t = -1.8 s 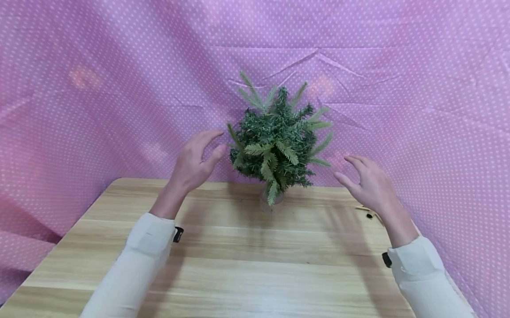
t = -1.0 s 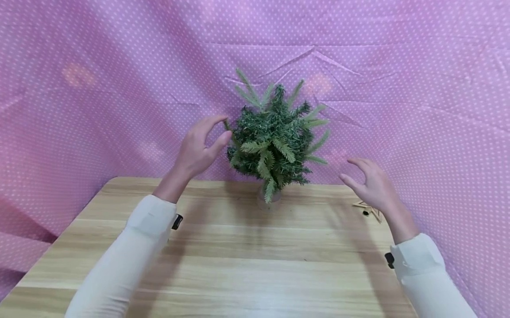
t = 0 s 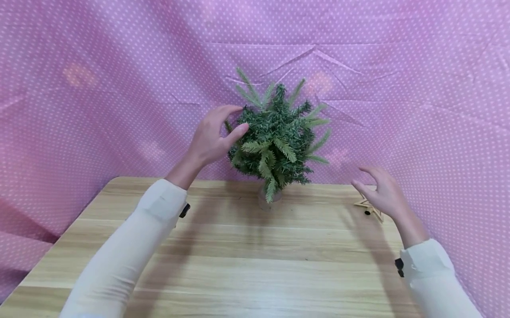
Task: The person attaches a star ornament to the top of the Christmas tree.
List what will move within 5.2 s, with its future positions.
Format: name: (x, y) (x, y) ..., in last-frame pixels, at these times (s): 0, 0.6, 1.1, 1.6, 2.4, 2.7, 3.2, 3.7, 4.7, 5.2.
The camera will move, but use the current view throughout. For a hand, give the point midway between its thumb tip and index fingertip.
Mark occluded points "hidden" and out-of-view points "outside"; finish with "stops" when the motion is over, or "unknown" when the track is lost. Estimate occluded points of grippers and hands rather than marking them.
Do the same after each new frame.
gold star tree topper: (372, 205) (372, 205) (372, 205) (372, 205) (372, 205) (372, 205) (373, 204) (373, 206) (370, 198) (367, 190)
left hand: (242, 117) (252, 113) (258, 111) (261, 110) (269, 119) (272, 120) stops
right hand: (352, 174) (360, 180) (365, 184) (368, 189) (371, 202) (371, 204) (374, 210) (377, 214) (374, 204) (371, 197)

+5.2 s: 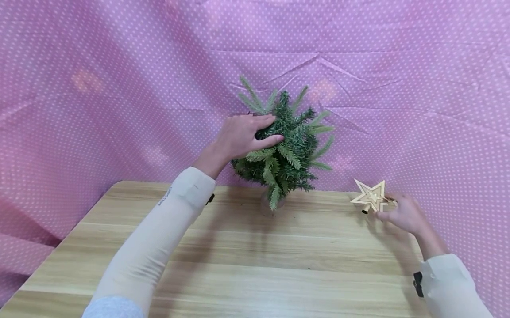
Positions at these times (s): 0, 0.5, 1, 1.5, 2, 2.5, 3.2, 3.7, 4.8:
gold star tree topper: (371, 196) (371, 190) (368, 184) (365, 178) (362, 168) (358, 160) (355, 146) (354, 139) (349, 122)
right hand: (375, 203) (375, 198) (369, 191) (369, 186) (365, 178) (361, 170) (358, 158) (357, 150) (351, 133)

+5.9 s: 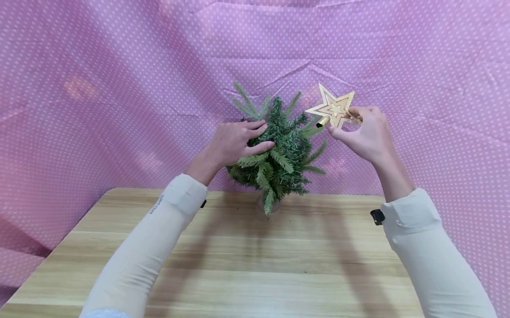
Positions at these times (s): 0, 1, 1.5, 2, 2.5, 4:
gold star tree topper: (333, 109) (327, 101) (321, 96) (313, 93) (309, 88) (296, 78)
right hand: (334, 121) (326, 113) (320, 108) (312, 104) (309, 99) (297, 91)

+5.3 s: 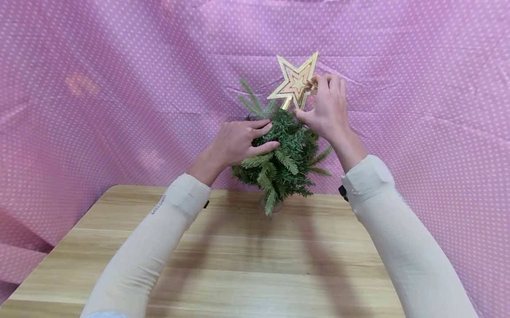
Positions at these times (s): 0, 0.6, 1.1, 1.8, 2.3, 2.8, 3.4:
gold star tree topper: (296, 81) (292, 80) (286, 78) (281, 78) (285, 78) stops
left hand: (272, 137) (273, 137) (273, 136) (273, 136) (272, 132) (266, 124) (246, 118)
right hand: (301, 96) (298, 92) (294, 90) (291, 87) (291, 88) (298, 90) (322, 96)

